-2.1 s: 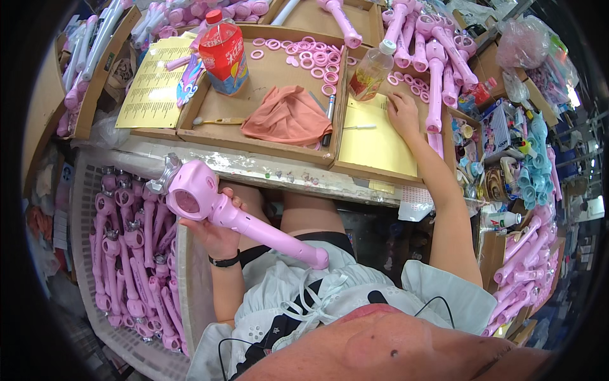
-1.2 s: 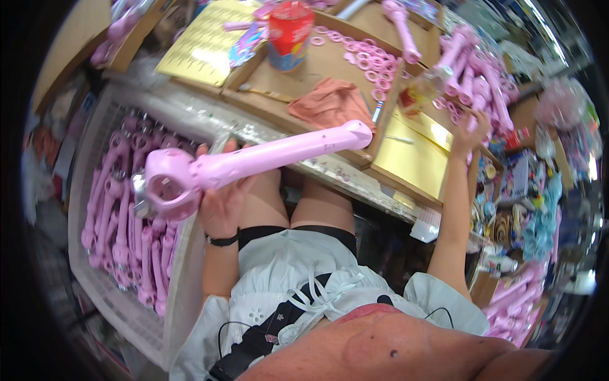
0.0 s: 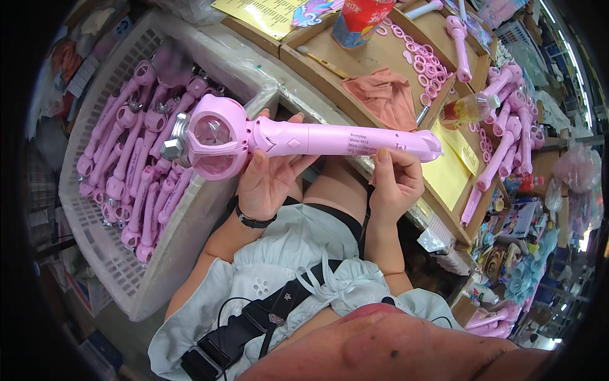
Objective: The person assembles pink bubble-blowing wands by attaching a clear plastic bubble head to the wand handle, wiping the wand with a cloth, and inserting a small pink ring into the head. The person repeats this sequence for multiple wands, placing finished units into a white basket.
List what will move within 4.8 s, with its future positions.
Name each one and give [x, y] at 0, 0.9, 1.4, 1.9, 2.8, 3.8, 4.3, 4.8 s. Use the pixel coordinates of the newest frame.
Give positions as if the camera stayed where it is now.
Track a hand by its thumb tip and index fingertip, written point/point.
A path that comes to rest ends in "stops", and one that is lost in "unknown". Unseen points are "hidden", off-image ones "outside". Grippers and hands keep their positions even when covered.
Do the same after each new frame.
pink wand with silver crown: [297, 139] [298, 139] [292, 152] [264, 127] [305, 95] [313, 119] [479, 26] [491, 63]
right hand: [381, 154]/[385, 154] [378, 153]/[384, 153] [363, 154]/[381, 152] [365, 189]/[372, 155] [318, 219]/[310, 192] [320, 220]/[319, 195] [469, 43]/[469, 51] [485, 56]/[493, 67]

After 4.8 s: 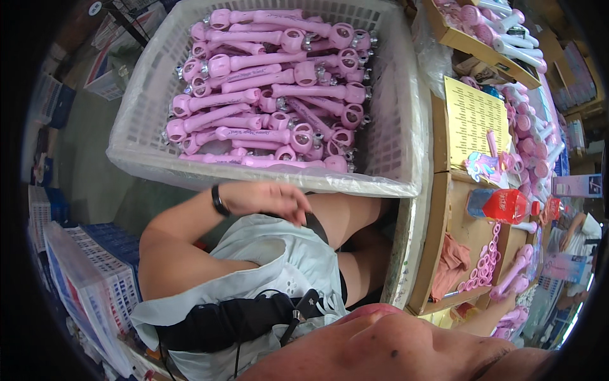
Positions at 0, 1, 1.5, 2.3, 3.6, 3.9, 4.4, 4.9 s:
pink wand with silver crown: hidden [189, 77] [396, 99] [441, 279] [404, 214] [402, 204] [407, 184] [370, 255]
salmon-colored cloth: [450, 265] [453, 256] [468, 286] [460, 281] [360, 292] [348, 292] [339, 279] [425, 274]
left hand: [289, 202]/[305, 204] [191, 66]/[197, 66] [315, 195]/[338, 132] [351, 288]/[399, 269] [395, 174]/[440, 174] [395, 141]/[451, 168] [423, 145]/[440, 173] [398, 260]/[418, 240]
right hand: [516, 284]/[512, 294] [458, 247]/[467, 243] [496, 288]/[499, 285] [465, 288]/[467, 269] [344, 278]/[351, 270] [341, 283]/[342, 273] [353, 270]/[340, 259] [403, 259]/[411, 254]

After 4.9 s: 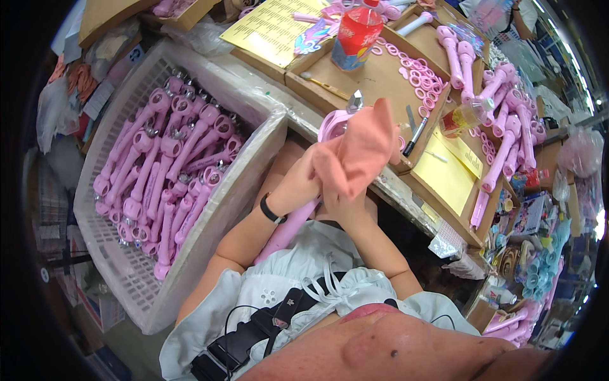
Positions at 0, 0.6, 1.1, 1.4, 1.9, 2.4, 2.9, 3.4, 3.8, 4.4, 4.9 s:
pink wand with silver crown: [309, 190] [323, 201] [325, 194] [323, 192] [321, 186] [324, 193] [320, 178] [294, 175] [335, 192] [352, 193] [354, 194]
salmon-colored cloth: [358, 150] [377, 132] [393, 142] [396, 156] [368, 186] [396, 166] [373, 169] [381, 95] [374, 104] stops
thin metal blade: hidden hidden hidden hidden hidden hidden hidden hidden hidden [426, 184] [405, 166]
left hand: [334, 168]/[330, 138] [331, 170]/[350, 180] [348, 199]/[334, 140] [343, 188]/[345, 161] [340, 188]/[319, 137] [341, 182]/[339, 154] [341, 177]/[324, 128] [273, 141]/[319, 150] [357, 162]/[361, 153] [378, 166]/[371, 152] [380, 169]/[370, 151]
right hand: [331, 163]/[332, 153] [389, 148]/[362, 108] [378, 150]/[374, 131] [394, 153]/[377, 135] [356, 166]/[361, 155] [390, 156]/[365, 156] [350, 160]/[371, 127] [403, 116]/[421, 106] [412, 217]/[424, 207] [421, 189]/[429, 184] [409, 172]/[415, 168]

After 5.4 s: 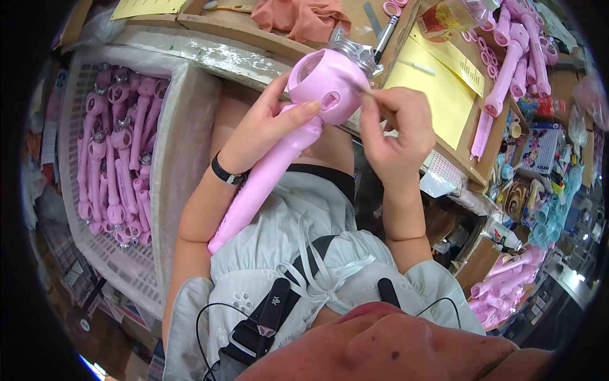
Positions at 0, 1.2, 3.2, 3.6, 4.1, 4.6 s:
pink wand with silver crown: [289, 147] [291, 148] [282, 150] [224, 137] [232, 83] [230, 99]
thin metal blade: [357, 89] [379, 95] hidden hidden hidden hidden
left hand: [317, 107]/[310, 75] [323, 112]/[312, 77] [281, 106]/[296, 81] [224, 132]/[222, 63] [165, 103]/[237, 56] [164, 94]/[225, 59]
right hand: [367, 101]/[376, 97] [372, 103]/[380, 98] [388, 144]/[402, 122] [301, 125]/[308, 73] [278, 164]/[285, 142] [274, 191]/[270, 167]

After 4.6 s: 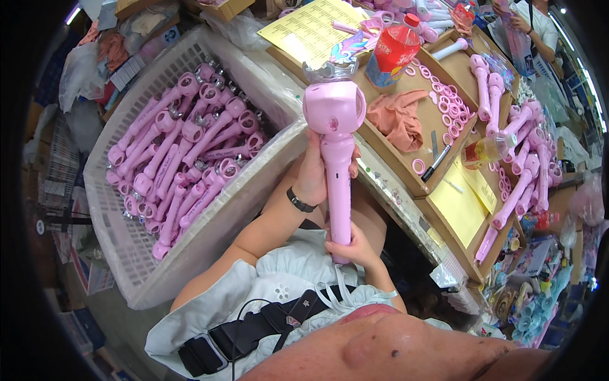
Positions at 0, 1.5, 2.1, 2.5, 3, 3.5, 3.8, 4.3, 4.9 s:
pink wand with silver crown: [337, 160] [355, 166] [346, 173] [358, 180] [366, 169] [346, 174] [346, 174] [314, 154] [337, 155]
slim white pointed tool: [453, 186] [453, 186] [453, 186] [453, 186] [453, 186] [453, 186] [453, 186] [441, 182] [414, 174]
left hand: [308, 129]/[354, 133] [352, 167]/[361, 143] [332, 142]/[355, 126] [346, 142]/[337, 112] [324, 129]/[315, 106] [335, 136]/[317, 108] [326, 135]/[307, 109] [279, 121]/[327, 112] [322, 113]/[352, 119]
right hand: [326, 243]/[328, 224] [351, 244]/[336, 221] [346, 243]/[333, 231] [374, 241]/[351, 245] [348, 226]/[357, 214] [340, 232]/[352, 214] [336, 235]/[347, 218] [432, 192]/[434, 183] [427, 187]/[432, 181]

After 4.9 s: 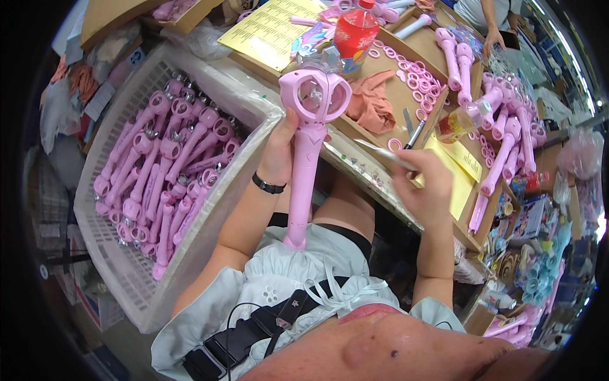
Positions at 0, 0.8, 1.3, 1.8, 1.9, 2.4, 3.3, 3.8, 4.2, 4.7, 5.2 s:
pink wand with silver crown: [307, 148] [316, 146] [307, 156] [305, 159] [304, 160] [304, 161] [306, 164] stops
slim white pointed tool: [385, 153] [354, 142] [351, 155] [353, 158] [351, 157] [348, 153] [353, 170] [357, 180] [358, 182] [347, 169] [344, 175]
left hand: [285, 108]/[317, 109] [309, 119]/[317, 108] [316, 140]/[308, 112] [325, 153]/[308, 116] [328, 157]/[309, 116] [331, 162]/[310, 117] [331, 170]/[308, 119] [332, 179]/[305, 123] [332, 182]/[306, 125] [331, 173]/[305, 123] [332, 173]/[313, 125]
right hand: [403, 165]/[406, 157] [368, 155]/[368, 147] [358, 163]/[362, 153] [359, 162]/[359, 159] [358, 162]/[355, 161] [358, 161]/[357, 157] [354, 175]/[354, 171] [356, 181]/[357, 176] [356, 184]/[355, 177] [353, 174]/[356, 170] [348, 178]/[352, 175]

